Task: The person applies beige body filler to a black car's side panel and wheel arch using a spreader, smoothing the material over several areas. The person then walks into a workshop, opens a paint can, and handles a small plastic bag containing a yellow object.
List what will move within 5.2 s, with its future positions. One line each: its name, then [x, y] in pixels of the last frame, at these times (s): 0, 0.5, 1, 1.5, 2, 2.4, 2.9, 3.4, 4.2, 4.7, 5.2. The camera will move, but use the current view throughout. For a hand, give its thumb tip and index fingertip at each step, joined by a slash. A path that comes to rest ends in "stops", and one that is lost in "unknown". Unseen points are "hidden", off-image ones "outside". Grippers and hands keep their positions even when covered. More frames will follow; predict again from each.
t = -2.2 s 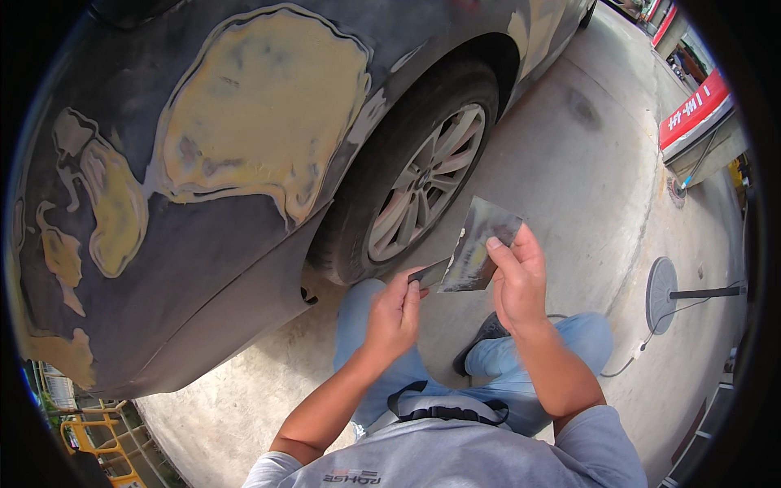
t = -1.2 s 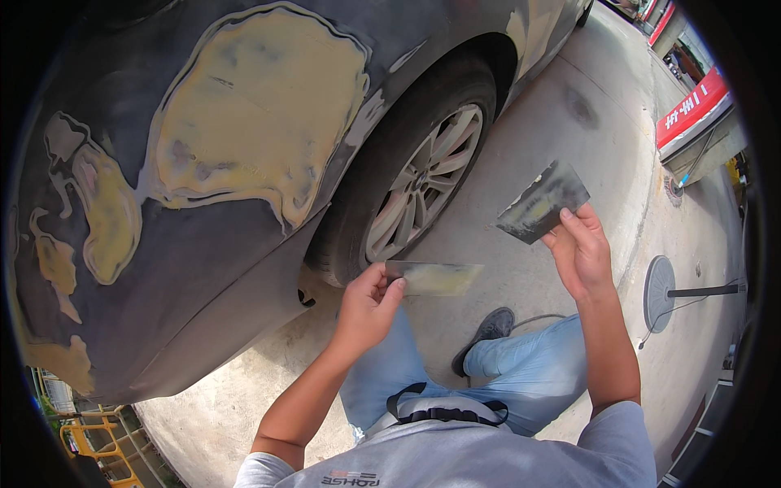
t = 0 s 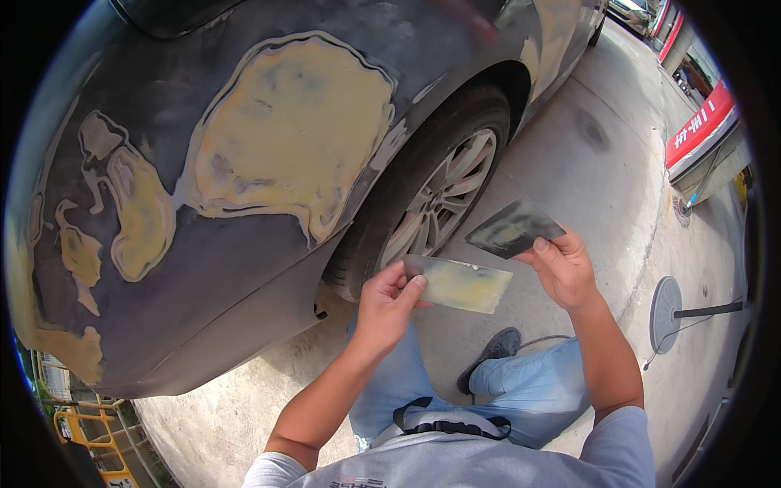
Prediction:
yellow-stained metal spreader: [458, 283] [478, 343] [480, 347] [451, 277] [479, 262] [483, 247] [462, 292] outside outside hidden hidden
dark metal spreader: [515, 231] [520, 270] [506, 292] [519, 262] [510, 298] [513, 278] [501, 273] hidden [675, 407] hidden hidden
left hand: [422, 277]/[429, 269] [461, 322]/[462, 323] [469, 326]/[465, 328] [435, 283]/[440, 282] [463, 282]/[465, 272] [465, 269]/[480, 254] [441, 306]/[447, 300] outside unknown
right hand: [527, 258]/[509, 233] [521, 268]/[508, 268] [506, 281]/[496, 282] [525, 265]/[521, 256] [518, 307]/[521, 305] [536, 293]/[531, 287] [518, 289]/[515, 283] unknown

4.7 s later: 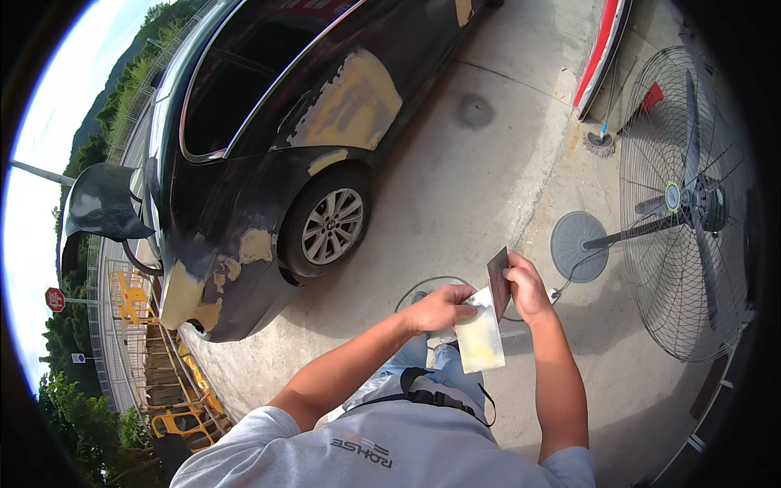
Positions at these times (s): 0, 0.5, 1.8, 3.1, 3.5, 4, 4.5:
yellow-stained metal spreader: [478, 332] [482, 148] outside outside outside outside outside
dark metal spreader: [498, 282] [515, 123] [545, 26] outside outside outside outside
left hand: [468, 306]/[475, 303] [461, 138]/[468, 136] outside outside outside outside outside
right hand: [513, 273]/[502, 269] [524, 129]/[527, 140] [547, 29]/[547, 28] outside outside outside outside

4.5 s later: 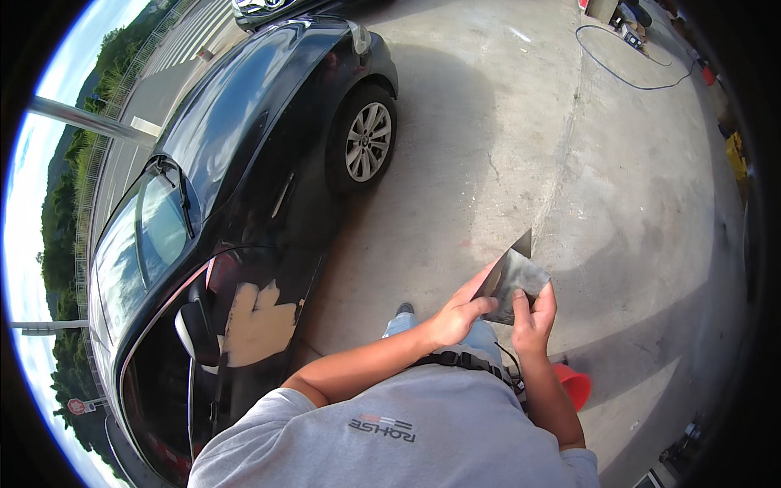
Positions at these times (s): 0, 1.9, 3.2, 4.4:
yellow-stained metal spreader: [503, 264] [715, 146] hidden hidden
dark metal spreader: [517, 287] [726, 160] hidden hidden
left hand: [490, 306]/[504, 259] [710, 138]/[717, 145] unknown
right hand: [520, 290]/[523, 271] [727, 161]/[727, 159] unknown

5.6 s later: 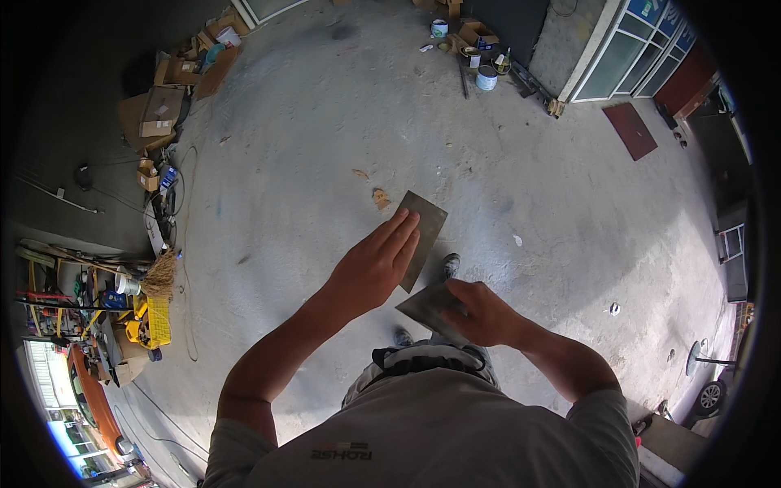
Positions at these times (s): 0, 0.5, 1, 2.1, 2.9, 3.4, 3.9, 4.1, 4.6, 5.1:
yellow-stained metal spreader: [421, 238] [454, 107] [394, 33] outside outside outside outside outside outside outside
dark metal spreader: [433, 310] [490, 61] [415, 15] outside outside outside outside outside outside outside
left hand: [399, 253]/[411, 230] [434, 102]/[434, 107] [382, 33]/[385, 37] outside outside outside outside outside outside outside
right hand: [459, 295]/[463, 288] [507, 68]/[496, 58] [425, 17]/[412, 14] outside outside outside outside outside outside outside

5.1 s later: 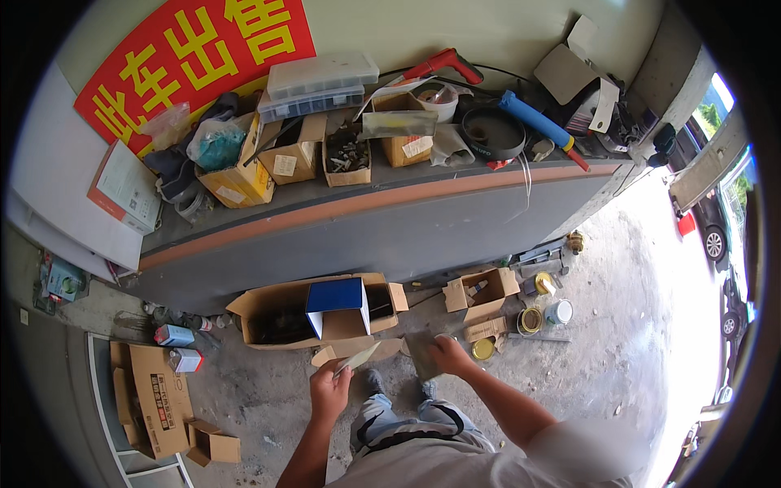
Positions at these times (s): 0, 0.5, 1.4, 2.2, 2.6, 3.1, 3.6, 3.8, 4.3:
yellow-stained metal spreader: [358, 357] [388, 372] [417, 384] [417, 364] [423, 365] [430, 347] [435, 346] [431, 348] [421, 367]
dark metal spreader: [423, 354] outside [518, 375] [497, 352] [494, 357] [493, 363] [493, 363] [491, 361] [485, 361]
light blue poly putty can: [443, 347] [443, 347] [443, 347] [443, 347] [443, 347] [448, 328] [456, 331] [453, 334] [438, 354]
left hand: [346, 370]/[346, 364] [338, 431]/[330, 432] [421, 371]/[421, 372] [415, 354]/[414, 352] [423, 350]/[420, 350] [428, 327]/[427, 321] [439, 328]/[429, 321] [437, 335]/[431, 328] [427, 349]/[421, 343]
right hand: [430, 351]/[431, 352] outside [523, 380]/[524, 376] [504, 350]/[501, 347] [501, 353]/[498, 351] [502, 359]/[500, 356] [502, 359]/[500, 356] [500, 357]/[498, 354] [493, 357]/[490, 354]

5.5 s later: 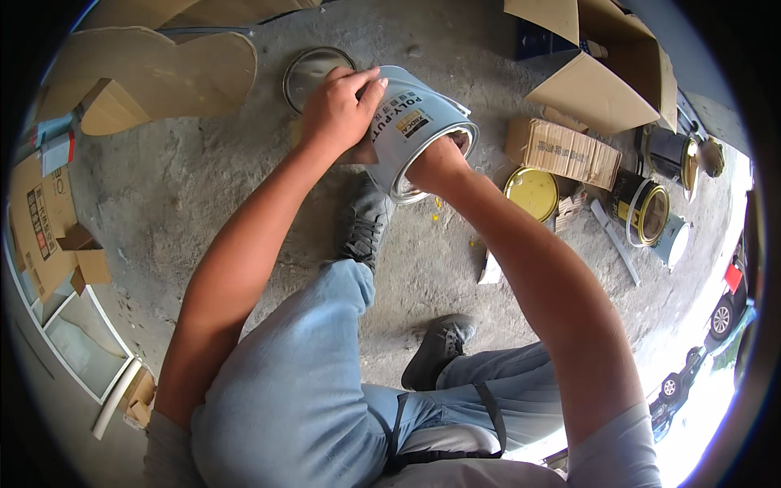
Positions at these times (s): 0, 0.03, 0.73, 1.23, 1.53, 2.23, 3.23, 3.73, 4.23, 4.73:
yellow-stained metal spreader: [355, 151] [357, 152] [354, 152] [352, 169] [368, 166] [336, 268] [284, 129] [284, 166] [303, 221] [325, 192]
dark metal spreader: hidden hidden hidden [439, 166] [499, 182] [527, 129] [521, 150] [458, 181] [402, 225] [430, 151]
light blue poly putty can: [417, 129] [418, 130] [414, 132] [411, 144] [411, 143] [357, 147] [357, 147] [357, 147] [357, 147] hidden
left hand: [385, 82]/[376, 72] [383, 82]/[375, 72] [370, 79]/[364, 73] [362, 95]/[361, 87] [372, 100]/[372, 92] [351, 216]/[348, 228] [246, 137]/[265, 125] [252, 165]/[266, 164] [262, 184]/[285, 193] [268, 181]/[288, 155]
right hand: [404, 154]/[395, 139] [403, 154]/[393, 139] [382, 126]/[368, 123] [424, 161]/[419, 147] [507, 166]/[490, 148] [578, 148]/[559, 98] [566, 217]/[545, 150] [517, 221]/[462, 165] [469, 301]/[428, 286] [498, 228]/[446, 188]

